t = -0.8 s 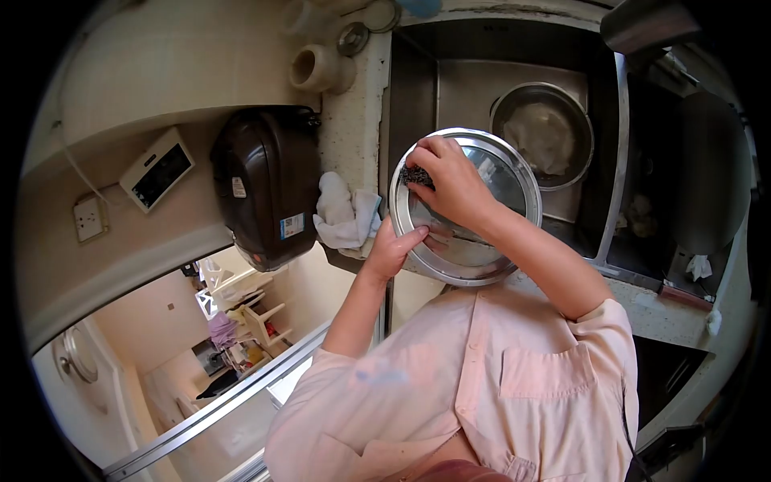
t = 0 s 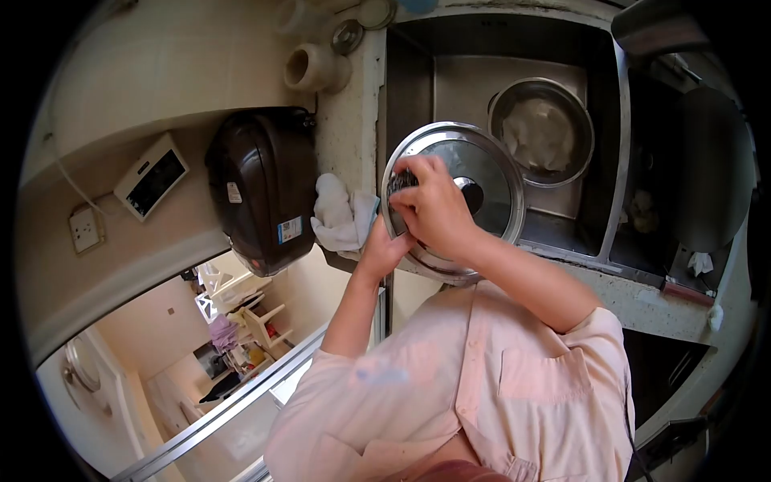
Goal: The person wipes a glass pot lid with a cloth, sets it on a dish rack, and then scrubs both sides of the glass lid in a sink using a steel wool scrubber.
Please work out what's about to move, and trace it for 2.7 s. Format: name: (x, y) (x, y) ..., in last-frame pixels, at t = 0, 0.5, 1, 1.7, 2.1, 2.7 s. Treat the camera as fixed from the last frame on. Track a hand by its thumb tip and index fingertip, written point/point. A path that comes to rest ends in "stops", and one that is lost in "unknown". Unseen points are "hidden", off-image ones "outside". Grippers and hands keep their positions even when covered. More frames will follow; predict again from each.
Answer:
glass pot lid with steel rim: (454, 202) (448, 194) (451, 195) (445, 195) (450, 195) (428, 182)
steel wool scrubber: (404, 186) (396, 189) (404, 152) (395, 190) (405, 153) (496, 151)
left hand: (421, 229)/(418, 201) (418, 220)/(410, 191) (419, 226)/(416, 196) (416, 223)/(411, 197) (414, 219)/(407, 191) (398, 220)/(391, 192)
right hand: (403, 202)/(398, 196) (396, 208)/(391, 206) (398, 173)/(394, 173) (396, 203)/(397, 203) (399, 169)/(399, 169) (487, 159)/(487, 145)

